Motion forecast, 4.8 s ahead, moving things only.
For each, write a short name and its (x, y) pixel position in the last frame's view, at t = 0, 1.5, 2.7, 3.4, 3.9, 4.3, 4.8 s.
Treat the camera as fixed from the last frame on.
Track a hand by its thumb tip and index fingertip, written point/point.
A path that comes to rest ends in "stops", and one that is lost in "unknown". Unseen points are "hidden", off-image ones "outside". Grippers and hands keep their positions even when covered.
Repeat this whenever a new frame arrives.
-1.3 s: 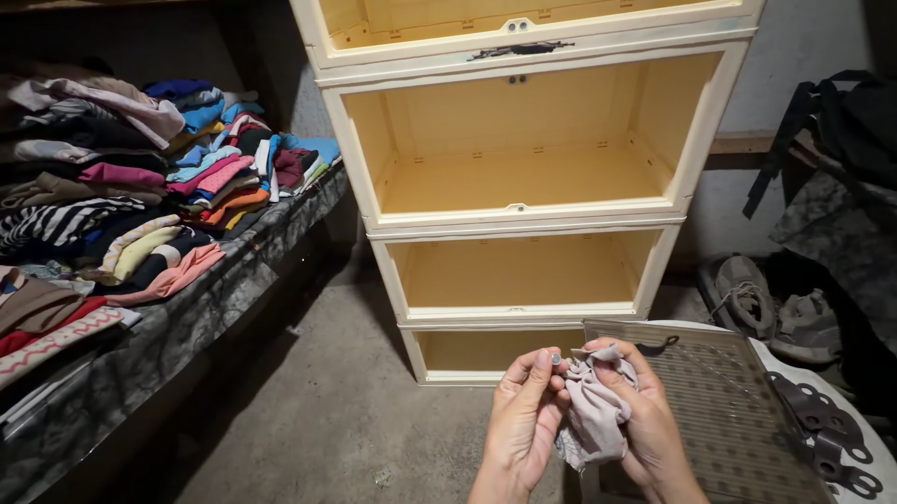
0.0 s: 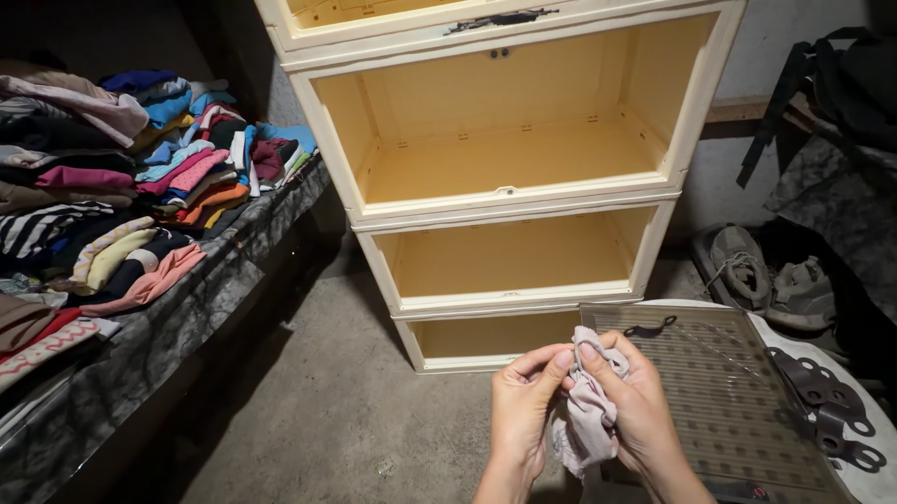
pale pink cloth rag: (587, 403) (608, 402) (615, 428) (620, 422) stops
small round gray cap: (573, 356) (597, 355) (598, 364) (597, 356) stops
left hand: (568, 357)/(571, 348) (592, 357)/(593, 343) (588, 369)/(589, 356) (588, 370)/(591, 350) (593, 361)/(586, 349) stops
right hand: (587, 348)/(585, 353) (612, 344)/(607, 341) (607, 363)/(599, 361) (605, 358)/(591, 349) (607, 358)/(586, 351) (609, 360)/(592, 347) (601, 357)/(589, 347)

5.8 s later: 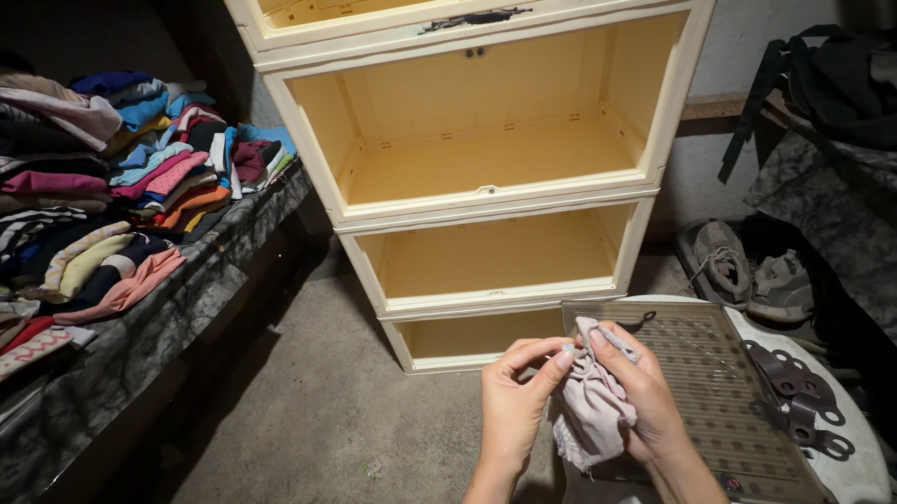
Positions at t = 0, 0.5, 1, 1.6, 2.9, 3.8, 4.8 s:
pale pink cloth rag: (593, 400) (579, 392) (588, 407) (598, 419) (593, 402) (592, 419) (584, 405)
small round gray cap: (568, 347) (560, 357) (570, 350) (576, 353) (569, 348) (569, 357) (547, 353)
left hand: (570, 357)/(571, 343) (556, 365)/(556, 347) (567, 363)/(566, 340) (573, 365)/(570, 343) (563, 361)/(566, 337) (564, 367)/(565, 353) (553, 350)/(553, 338)
right hand: (596, 338)/(582, 340) (569, 351)/(566, 350) (585, 345)/(580, 344) (586, 354)/(588, 349) (587, 343)/(583, 342) (582, 345)/(586, 349) (582, 341)/(574, 339)

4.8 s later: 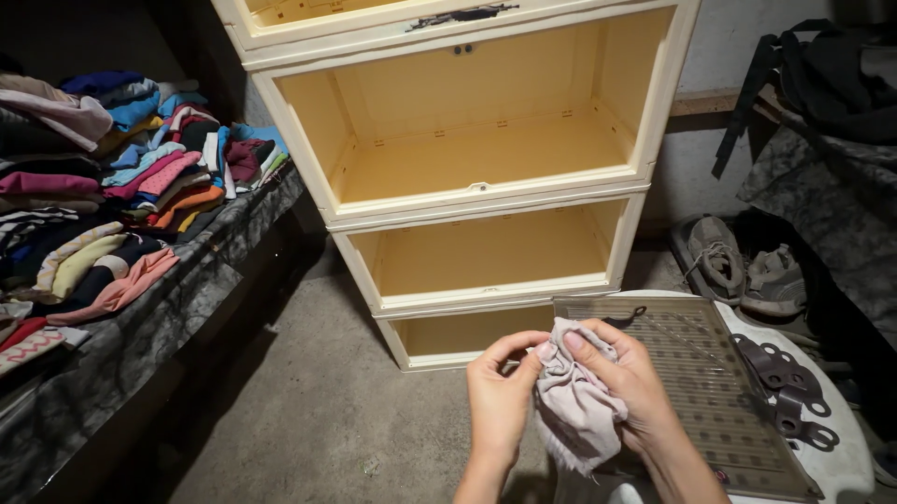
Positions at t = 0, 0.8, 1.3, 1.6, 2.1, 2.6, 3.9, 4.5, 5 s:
pale pink cloth rag: (576, 400) (584, 398) (575, 408) (576, 411) (580, 404) (579, 412) (673, 345) stops
small round gray cap: (540, 350) (556, 339) (552, 342) (547, 339) (548, 341) (552, 341) (555, 324) (512, 253) (505, 201)
left hand: (545, 347)/(546, 335) (551, 346)/(551, 336) (545, 348)/(546, 337) (540, 348)/(542, 339) (542, 349)/(541, 339) (547, 351)/(548, 338) (544, 324)/(551, 338) (471, 235)/(474, 240) (483, 208)/(476, 194)
right hand: (574, 338)/(566, 335) (569, 338)/(567, 335) (564, 342)/(566, 345) (559, 349)/(564, 347) (568, 340)/(564, 336) (563, 350)/(564, 337) (568, 335)/(565, 321) (523, 253)/(521, 250) (510, 204)/(512, 201)

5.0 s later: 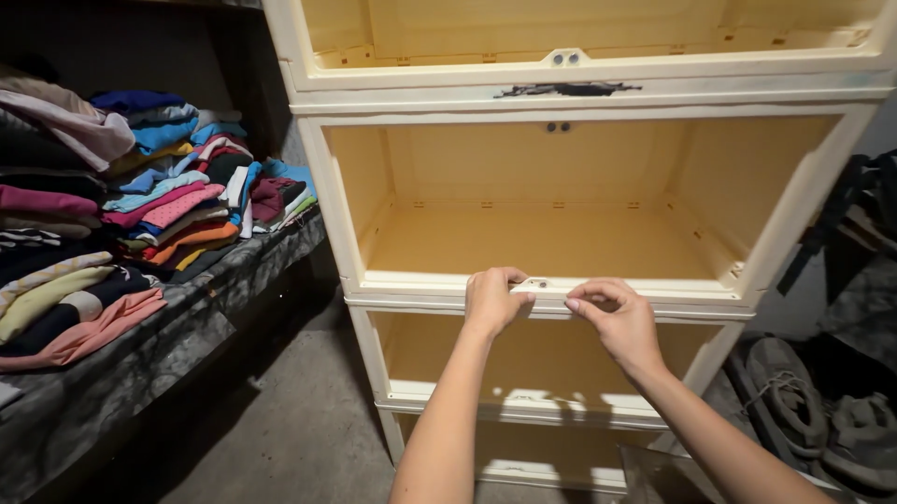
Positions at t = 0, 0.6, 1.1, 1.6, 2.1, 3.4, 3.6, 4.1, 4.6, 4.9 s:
small round gray cap: (568, 302) (528, 287) (527, 285) (526, 284) (556, 296) stops
left hand: (532, 299)/(524, 280) (533, 300)/(525, 280) (533, 296)/(525, 280) (528, 296)/(518, 275) (543, 359)/(528, 296) outside outside unknown
right hand: (571, 305)/(572, 300) (536, 291)/(542, 289) (533, 286)/(545, 283) (540, 277)/(546, 277) (688, 399)/(676, 377) unknown

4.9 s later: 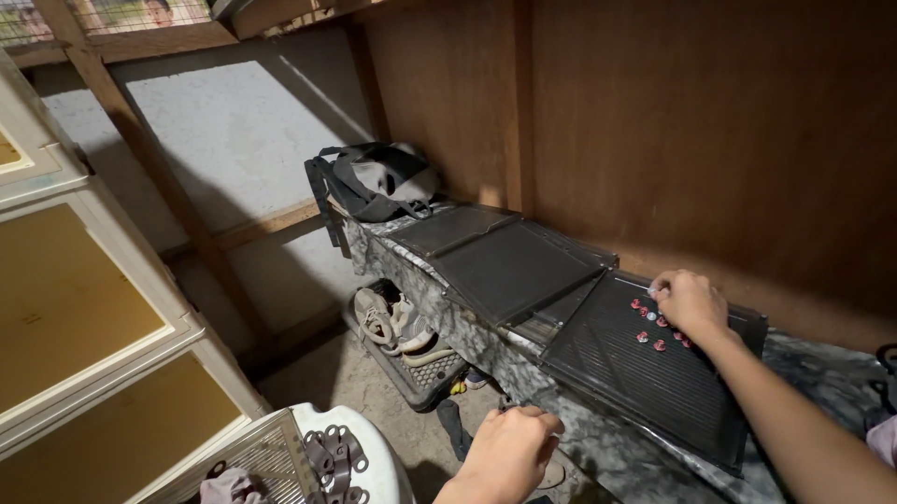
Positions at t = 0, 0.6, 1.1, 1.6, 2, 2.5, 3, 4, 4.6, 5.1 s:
pale pink cloth rag: (230, 489) (230, 489) (230, 489) (230, 489) (230, 489) (230, 489) (230, 489) outside outside (225, 499)
small round gray cap: (652, 291) (426, 363) outside outside outside outside outside stops
left hand: (549, 447)/(555, 439) (384, 447)/(393, 439) outside outside outside outside outside outside outside outside
right hand: (656, 293)/(655, 288) (441, 369)/(437, 358) outside outside outside outside outside outside outside (231, 465)/(217, 458)

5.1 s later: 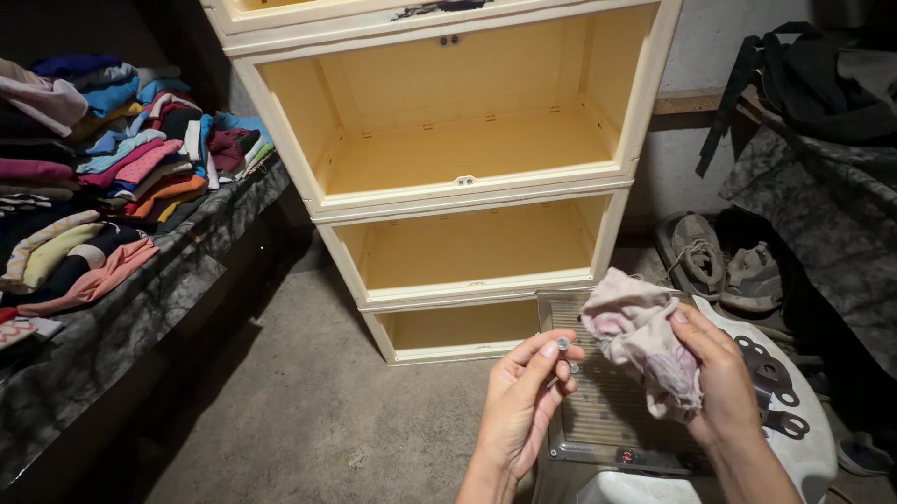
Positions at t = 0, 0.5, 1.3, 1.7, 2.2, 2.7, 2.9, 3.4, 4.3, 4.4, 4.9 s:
pale pink cloth rag: (645, 340) (609, 384) (617, 385) (613, 390) (612, 376) (622, 349) (598, 364) (620, 378) (606, 407) (611, 407) (623, 411)
small round gray cap: (562, 344) (591, 356) (575, 345) (584, 353) (596, 363) (609, 374) (581, 356) (586, 363) (557, 352) (555, 349) (581, 357)
left hand: (553, 347)/(571, 336) (589, 362)/(591, 352) (567, 349)/(569, 336) (584, 365)/(587, 354) (575, 358)/(578, 348) (598, 371)/(602, 364) (576, 356)/(580, 352) (576, 365)/(578, 354) (551, 355)/(552, 346) (547, 354)/(549, 345) (575, 366)/(573, 352)
right hand: (676, 318)/(651, 303) (601, 341)/(598, 338) (614, 346)/(600, 329) (603, 345)/(600, 344) (624, 333)/(612, 337) (641, 327)/(649, 317) (615, 338)/(603, 337) (614, 348)/(612, 345) (585, 364)/(582, 357) (590, 361)/(583, 355) (599, 360)/(595, 352)

